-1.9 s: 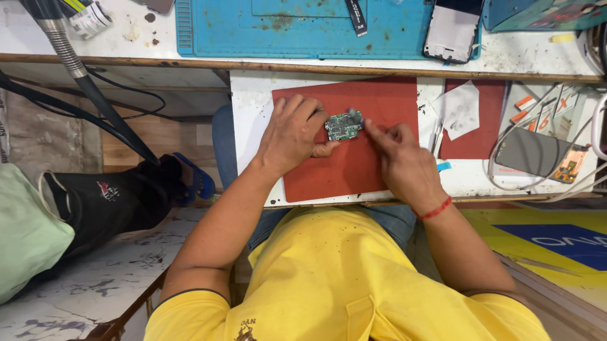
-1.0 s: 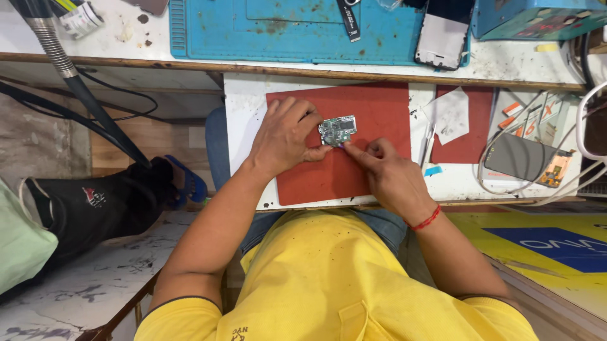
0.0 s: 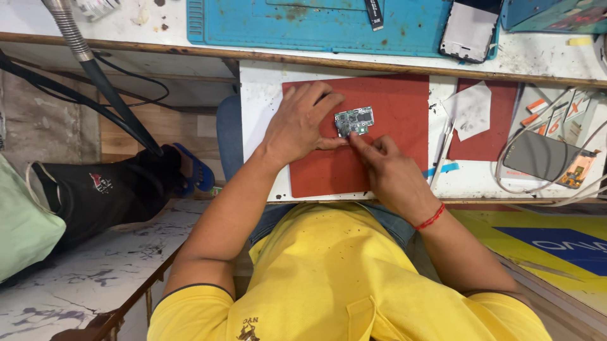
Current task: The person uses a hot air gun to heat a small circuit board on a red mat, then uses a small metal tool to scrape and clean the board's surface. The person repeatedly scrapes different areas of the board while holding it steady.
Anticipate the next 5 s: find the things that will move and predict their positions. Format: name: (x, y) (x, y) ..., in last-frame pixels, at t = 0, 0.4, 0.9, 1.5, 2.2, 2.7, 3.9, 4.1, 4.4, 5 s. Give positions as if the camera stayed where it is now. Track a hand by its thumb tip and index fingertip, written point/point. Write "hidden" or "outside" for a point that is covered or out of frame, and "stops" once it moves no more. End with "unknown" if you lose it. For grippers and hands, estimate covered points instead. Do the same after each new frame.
purple toothbrush: (358, 141) (370, 117) (375, 121) (380, 117) (372, 127) (378, 111) (361, 136) (357, 134) (353, 135) (379, 113)
left hand: (339, 145)/(340, 99) (342, 144)/(338, 104) (343, 140)/(337, 111) (345, 142)/(334, 111) (344, 142)/(333, 111) (346, 138)/(334, 113) (343, 143)/(332, 116) (341, 141)/(333, 112) (341, 139)/(334, 100) (345, 137)/(334, 108)
right hand: (377, 159)/(358, 129) (377, 150)/(362, 120) (386, 149)/(369, 120) (384, 147)/(371, 119) (384, 147)/(368, 120) (384, 141)/(370, 115) (377, 156)/(363, 126) (379, 153)/(360, 123) (376, 153)/(355, 124) (386, 148)/(366, 118)

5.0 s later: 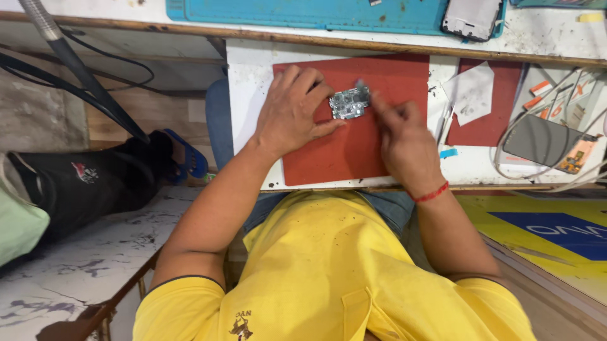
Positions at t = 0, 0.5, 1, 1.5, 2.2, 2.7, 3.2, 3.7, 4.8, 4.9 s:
purple toothbrush: (377, 101) (365, 108) (369, 101) (368, 105) (380, 106) (365, 116) (360, 118) (362, 118) (357, 122) (377, 100)
right hand: (382, 137)/(363, 106) (378, 136)/(358, 107) (383, 132)/(361, 102) (384, 134)/(361, 106) (395, 132)/(381, 101) (386, 136)/(366, 107) (384, 141)/(363, 106) (382, 142)/(364, 109) (383, 142)/(360, 112) (388, 135)/(368, 107)

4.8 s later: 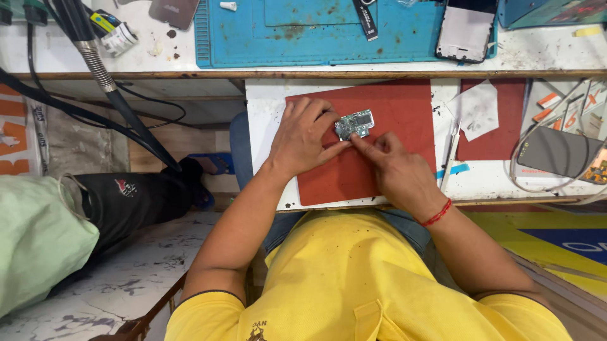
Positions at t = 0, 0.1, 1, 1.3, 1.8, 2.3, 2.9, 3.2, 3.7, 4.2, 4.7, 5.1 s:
purple toothbrush: (358, 141) (375, 119) (354, 139) (363, 132) (369, 132) (369, 136) (374, 126) (379, 121) (371, 137) (361, 143) (359, 143) (368, 126)

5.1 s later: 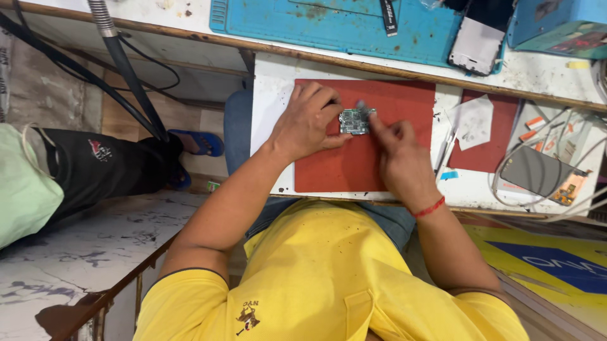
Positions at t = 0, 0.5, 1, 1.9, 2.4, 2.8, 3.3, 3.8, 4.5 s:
purple toothbrush: (374, 120) (371, 126) (371, 140) (376, 132) (372, 123) (379, 135) (382, 132) (375, 136) (376, 125)
right hand: (383, 147)/(368, 119) (384, 149)/(367, 120) (388, 165)/(373, 130) (381, 161)/(374, 127) (376, 145)/(373, 117) (378, 146)/(379, 123) (380, 146)/(383, 120) (374, 151)/(375, 128) (374, 156)/(365, 127)

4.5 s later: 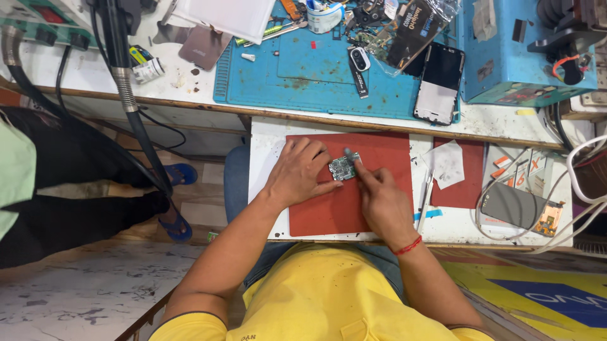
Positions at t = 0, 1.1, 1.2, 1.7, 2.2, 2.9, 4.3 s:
purple toothbrush: (358, 166) (366, 166) (353, 176) (256, 247) (333, 138) (347, 173) (355, 172)
left hand: (337, 187)/(327, 162) (338, 188)/(326, 164) (338, 185)/(325, 161) (320, 177)/(323, 160) (337, 182)/(325, 161) (333, 183)/(320, 163) (336, 187)/(328, 157)
right hand: (359, 193)/(348, 168) (371, 187)/(363, 165) (362, 194)/(354, 173) (301, 278)/(275, 263) (347, 161)/(330, 123) (364, 190)/(344, 169) (365, 194)/(351, 168)

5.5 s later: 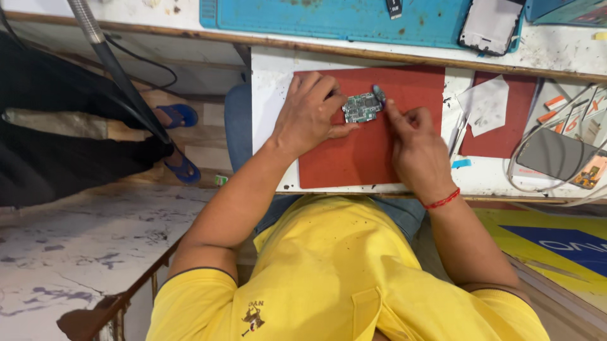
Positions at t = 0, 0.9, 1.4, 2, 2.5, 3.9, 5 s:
purple toothbrush: (390, 107) (384, 120) (375, 130) (390, 106) (381, 121) (389, 132) (365, 131)
right hand: (399, 137)/(387, 107) (402, 142)/(383, 119) (391, 153)/(371, 126) (400, 129)/(387, 103) (398, 141)/(381, 116) (396, 145)/(388, 117) (383, 150)/(361, 121)

